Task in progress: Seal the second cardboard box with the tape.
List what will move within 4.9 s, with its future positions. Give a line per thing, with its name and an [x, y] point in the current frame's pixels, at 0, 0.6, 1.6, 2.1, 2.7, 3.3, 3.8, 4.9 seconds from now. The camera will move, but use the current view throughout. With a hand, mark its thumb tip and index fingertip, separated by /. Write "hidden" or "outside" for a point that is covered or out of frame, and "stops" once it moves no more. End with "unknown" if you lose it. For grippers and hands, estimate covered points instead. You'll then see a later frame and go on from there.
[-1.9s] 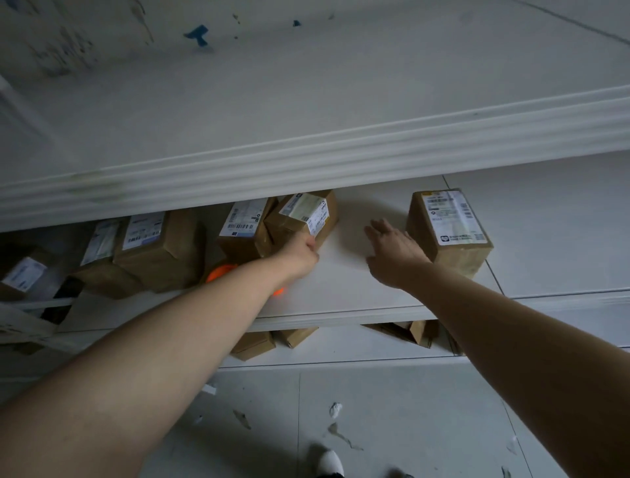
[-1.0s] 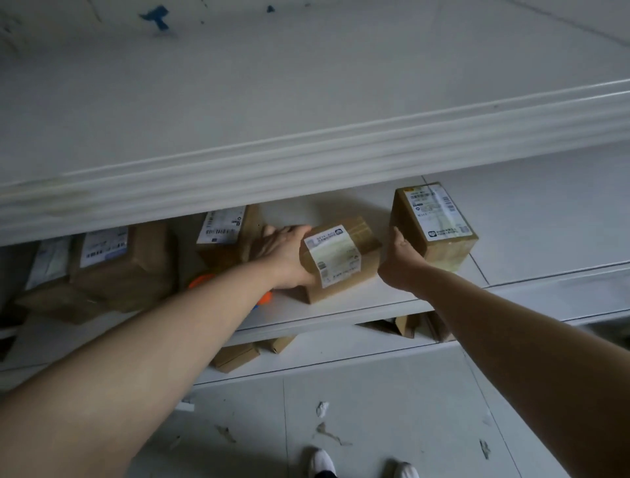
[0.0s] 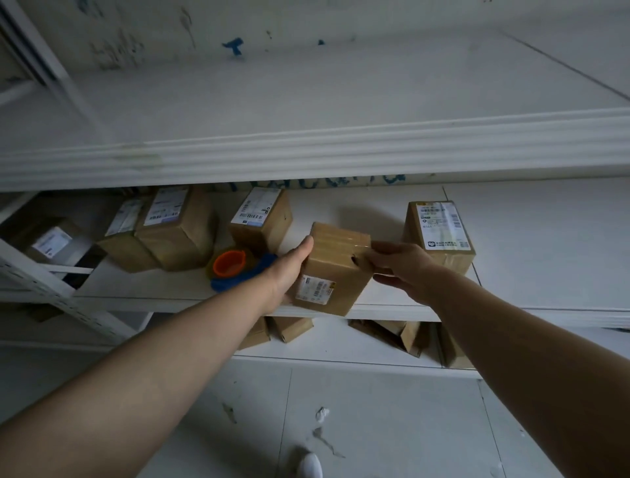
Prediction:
blue and orange tape dispenser: [237, 270] [237, 270] [237, 270] [227, 279] [239, 269] [190, 309] [227, 336] [255, 271]
left hand: [314, 240]/[323, 256] [324, 252]/[305, 228] [307, 233]/[300, 214] [223, 252]/[230, 249] [245, 288]/[248, 257] [183, 317]/[212, 277] [231, 374]/[244, 291] [243, 295]/[258, 242]
right hand: [368, 259]/[365, 247] [350, 258]/[360, 236] [351, 241]/[357, 227] [288, 230]/[279, 221] [285, 276]/[281, 267] [281, 283]/[274, 284] [286, 303]/[286, 304] [374, 223]/[371, 226]

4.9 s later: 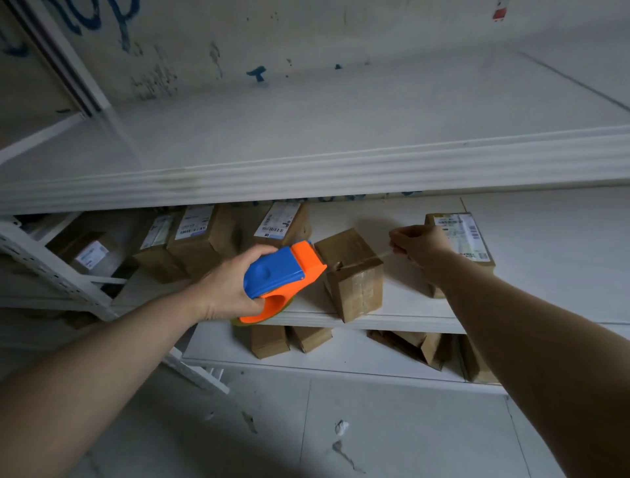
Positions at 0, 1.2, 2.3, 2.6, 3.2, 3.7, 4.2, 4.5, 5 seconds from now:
small cardboard box with a hole: [351, 274] [351, 274] [350, 278] [335, 273] [345, 296] [342, 293] stops
blue and orange tape dispenser: [279, 281] [290, 286] [293, 291] [277, 278] [341, 273] [253, 272] [255, 284] [261, 289] [267, 294]
left hand: [267, 304]/[281, 253] [282, 314]/[291, 262] [285, 316]/[297, 266] [264, 304]/[282, 255] [325, 283]/[352, 242] [223, 287]/[256, 245] [225, 298]/[256, 260] [234, 304]/[262, 266] [239, 305]/[266, 271]
right hand: [391, 235]/[389, 237] [385, 243]/[384, 247] [353, 299]/[312, 238] [333, 286]/[310, 223] [360, 315]/[370, 238] [362, 316]/[367, 247] [364, 315]/[368, 247] [361, 314]/[366, 246] [324, 338]/[317, 280]

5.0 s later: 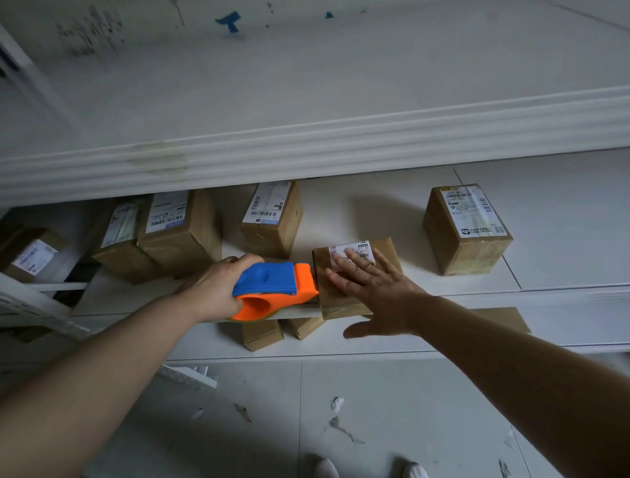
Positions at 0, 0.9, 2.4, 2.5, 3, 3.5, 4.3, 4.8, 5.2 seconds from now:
small cardboard box with a hole: [356, 278] [362, 280] [381, 275] [382, 274] [363, 281] [359, 279] [361, 275] [365, 274] [353, 265]
blue and orange tape dispenser: [273, 290] [317, 269] [309, 285] [309, 286] [338, 265] [327, 256] [273, 279] [278, 283] [273, 269]
left hand: [240, 306]/[267, 263] [280, 281]/[302, 224] [280, 300]/[299, 258] [280, 303]/[299, 260] [308, 276]/[326, 235] [291, 264]/[315, 226] [241, 291]/[264, 257] [251, 293]/[269, 260] [242, 283]/[259, 249]
right hand: [343, 333]/[329, 269] [366, 312]/[369, 227] [369, 314]/[354, 221] [372, 304]/[347, 220] [387, 310]/[391, 228] [377, 299]/[370, 223] [377, 301]/[368, 224] [342, 321]/[321, 255] [328, 289]/[316, 213]

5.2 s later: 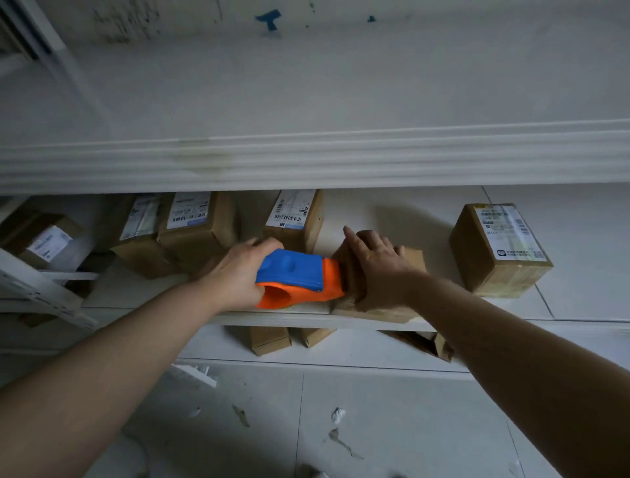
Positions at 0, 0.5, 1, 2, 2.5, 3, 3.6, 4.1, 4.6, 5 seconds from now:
small cardboard box with a hole: [379, 280] [399, 294] [393, 286] [393, 295] [377, 296] [377, 295] [374, 294] [377, 293] [381, 289] [386, 294]
blue and orange tape dispenser: [297, 278] [364, 268] [317, 260] [312, 284] [353, 278] [334, 272] [279, 285] [288, 288] [290, 290] [355, 269]
left hand: [265, 290]/[284, 256] [321, 274]/[346, 239] [281, 271]/[309, 225] [279, 293]/[307, 253] [318, 287]/[345, 247] [297, 274]/[328, 234] [248, 293]/[275, 258] [254, 296]/[284, 259] [258, 304]/[282, 261] [311, 275]/[344, 229]
right hand: [352, 303]/[345, 223] [394, 315]/[402, 210] [395, 306]/[398, 220] [366, 318]/[355, 231] [396, 328]/[408, 246] [397, 319]/[399, 242] [395, 323]/[397, 244] [354, 338]/[344, 263] [343, 311]/[333, 242] [386, 319]/[404, 227]

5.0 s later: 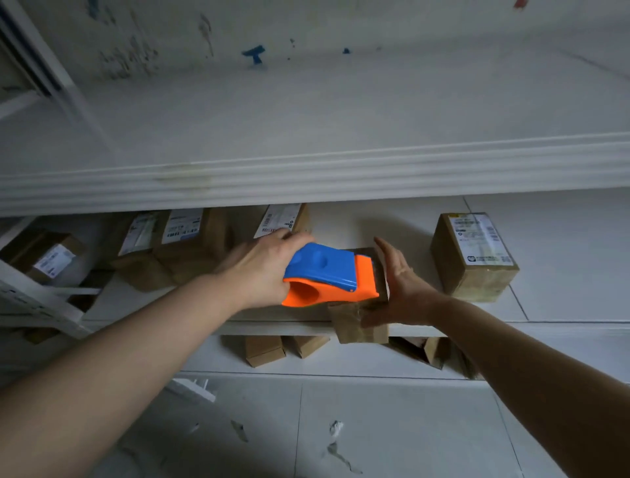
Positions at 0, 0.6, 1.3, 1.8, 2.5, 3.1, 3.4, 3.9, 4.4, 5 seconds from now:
small cardboard box with a hole: [360, 300] [360, 302] [362, 295] [366, 293] [353, 301] [351, 297] [350, 297] [347, 299] [349, 303] [350, 303]
blue and orange tape dispenser: [327, 276] [329, 268] [290, 287] [291, 289] [355, 278] [254, 283] [259, 292] [247, 295] [220, 299] [230, 300]
left hand: [286, 283]/[316, 240] [279, 274]/[313, 232] [252, 292]/[283, 260] [258, 298]/[285, 261] [321, 282]/[350, 240] [216, 291]/[251, 252] [229, 297]/[260, 263] [228, 306]/[253, 270] [198, 311]/[229, 269] [226, 283]/[248, 269]
right hand: [360, 323]/[376, 236] [361, 314]/[366, 234] [364, 322]/[359, 238] [345, 310]/[335, 238] [365, 330]/[376, 248] [366, 320]/[367, 249] [367, 323]/[368, 250] [320, 337]/[317, 261] [319, 329]/[312, 260] [317, 328]/[311, 260]

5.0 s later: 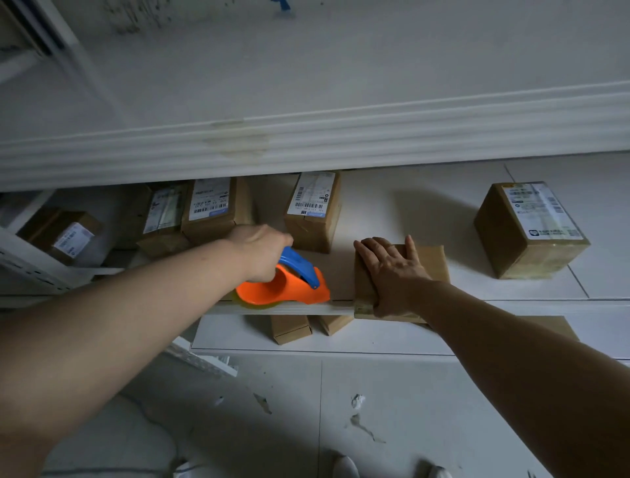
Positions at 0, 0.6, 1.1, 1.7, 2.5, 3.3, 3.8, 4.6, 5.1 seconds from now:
small cardboard box with a hole: [401, 282] [411, 280] [410, 279] [430, 278] [430, 275] [414, 270] [411, 263] [415, 259] [425, 283]
blue and orange tape dispenser: [282, 279] [298, 273] [303, 271] [301, 271] [323, 265] stops
left hand: [269, 261]/[289, 246] [278, 291]/[290, 248] [284, 291]/[302, 258] [334, 284]/[342, 262] [401, 285]/[397, 283] [385, 227]/[368, 254] [404, 248]/[378, 245] [383, 254]/[375, 264] [397, 263]/[402, 271]
right hand: [364, 307]/[356, 236] [379, 308]/[367, 235] [388, 310]/[368, 238] [406, 312]/[392, 234] [445, 269]/[451, 274] [448, 231]/[449, 262] [436, 240]/[447, 262] [455, 253]/[450, 225] [444, 282]/[434, 242]

